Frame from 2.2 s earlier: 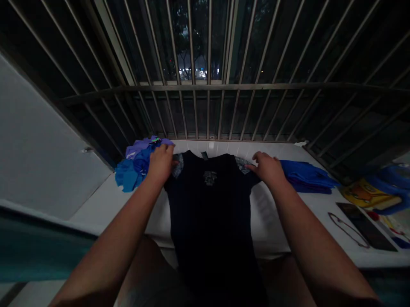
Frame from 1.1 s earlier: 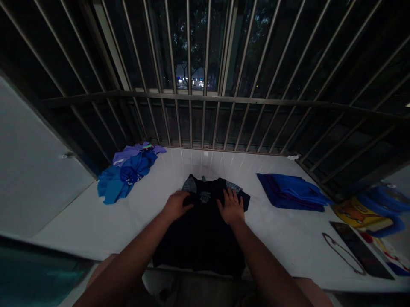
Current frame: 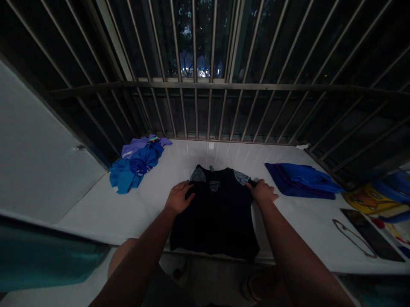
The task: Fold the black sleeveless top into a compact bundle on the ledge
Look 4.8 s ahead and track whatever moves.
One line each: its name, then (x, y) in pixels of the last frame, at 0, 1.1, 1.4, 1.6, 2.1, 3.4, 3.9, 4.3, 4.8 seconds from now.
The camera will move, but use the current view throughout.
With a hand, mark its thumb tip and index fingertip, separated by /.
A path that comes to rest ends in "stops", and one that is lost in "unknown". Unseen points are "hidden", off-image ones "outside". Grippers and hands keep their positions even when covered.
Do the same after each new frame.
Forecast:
black top with gray shoulders: (214, 213) (212, 215) (211, 214) (212, 215) (213, 213) (211, 214) (214, 211) (215, 215) (216, 198)
left hand: (193, 193)/(193, 185) (192, 193)/(193, 186) (195, 196)/(196, 187) (194, 189)/(196, 187) (204, 167)/(200, 168) (194, 182)/(196, 174) (190, 184)/(196, 184) (205, 185)/(205, 177) (204, 180)/(197, 173)
right hand: (248, 182)/(259, 183) (223, 194)/(224, 180) (225, 199)/(219, 188) (225, 183)/(222, 184) (225, 169)/(227, 169) (228, 184)/(228, 176) (242, 187)/(234, 182) (226, 192)/(226, 179) (222, 177)/(219, 168)

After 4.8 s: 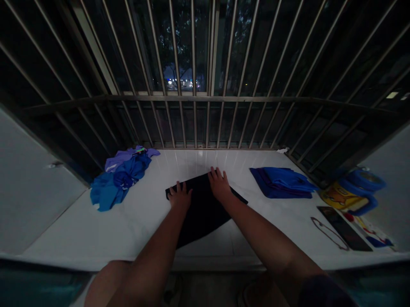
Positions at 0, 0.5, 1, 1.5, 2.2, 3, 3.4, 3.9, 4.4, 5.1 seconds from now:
black top with gray shoulders: (203, 207) (202, 210) (202, 209) (201, 206) (203, 206) (193, 214) (195, 217) (194, 215) (192, 210) (196, 215)
left hand: (191, 190)/(185, 183) (173, 235)/(177, 221) (191, 252)/(193, 240) (188, 243)/(199, 236) (182, 236)/(187, 231) (165, 215)/(172, 215) (198, 177)/(202, 176) (201, 177)/(207, 177) (205, 172)/(210, 170) (139, 270)/(161, 245)
right hand: (208, 185)/(205, 176) (227, 236)/(219, 228) (228, 246)/(224, 245) (226, 233)/(219, 225) (228, 235)/(225, 234) (229, 209)/(230, 205) (224, 187)/(227, 187) (228, 192)/(225, 192) (231, 198)/(226, 194) (246, 229)/(234, 219)

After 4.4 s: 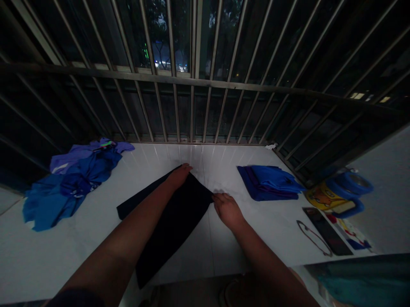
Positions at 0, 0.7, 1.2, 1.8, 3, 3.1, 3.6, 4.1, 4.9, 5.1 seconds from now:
black top with gray shoulders: (170, 218) (173, 226) (172, 235) (169, 219) (186, 218) (185, 218) (185, 217) (185, 218) (181, 216) (181, 215)
left hand: (187, 172)/(193, 169) outside/(124, 271) unknown
right hand: (215, 202)/(210, 197) (230, 239)/(218, 228) (232, 255)/(225, 253) (219, 209)/(221, 209) (232, 227)/(223, 218) (233, 228)/(227, 219) (222, 208)/(224, 209) (221, 204)/(225, 204) (218, 223)/(221, 221) (219, 221)/(222, 219)

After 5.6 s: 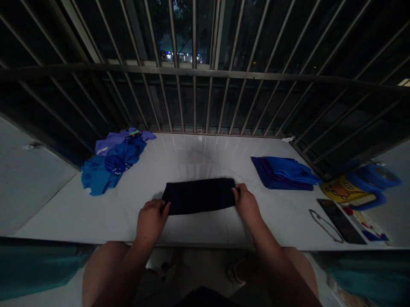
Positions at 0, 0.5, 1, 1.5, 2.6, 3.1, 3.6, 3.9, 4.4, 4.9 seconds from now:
left hand: (168, 203)/(165, 207) (170, 214)/(164, 213) (160, 212)/(156, 202) (218, 213)/(219, 203) (189, 209)/(189, 209) (153, 208)/(152, 213) (153, 208)/(152, 213) (169, 195)/(165, 200) (162, 195)/(163, 195) (165, 199)/(166, 198)
right hand: (234, 190)/(234, 189) (235, 193)/(235, 190) (247, 200)/(249, 198) (238, 209)/(235, 204) (242, 206)/(242, 202) (242, 207)/(242, 203) (242, 207)/(242, 203) (242, 207)/(242, 203) (243, 206)/(242, 203) (233, 198)/(236, 200)

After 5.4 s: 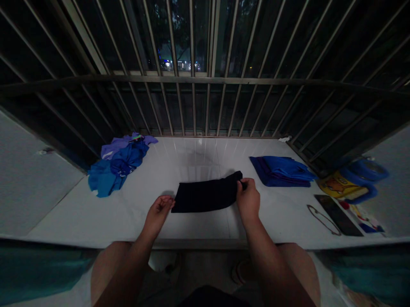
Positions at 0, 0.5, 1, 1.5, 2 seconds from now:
black top with gray shoulders: (207, 195) (192, 196) (185, 195) (195, 198) (202, 199)
right hand: (239, 182)/(240, 180) (173, 204)/(172, 203) (184, 189)/(184, 186) (198, 182)/(200, 181) (185, 208)/(187, 194)

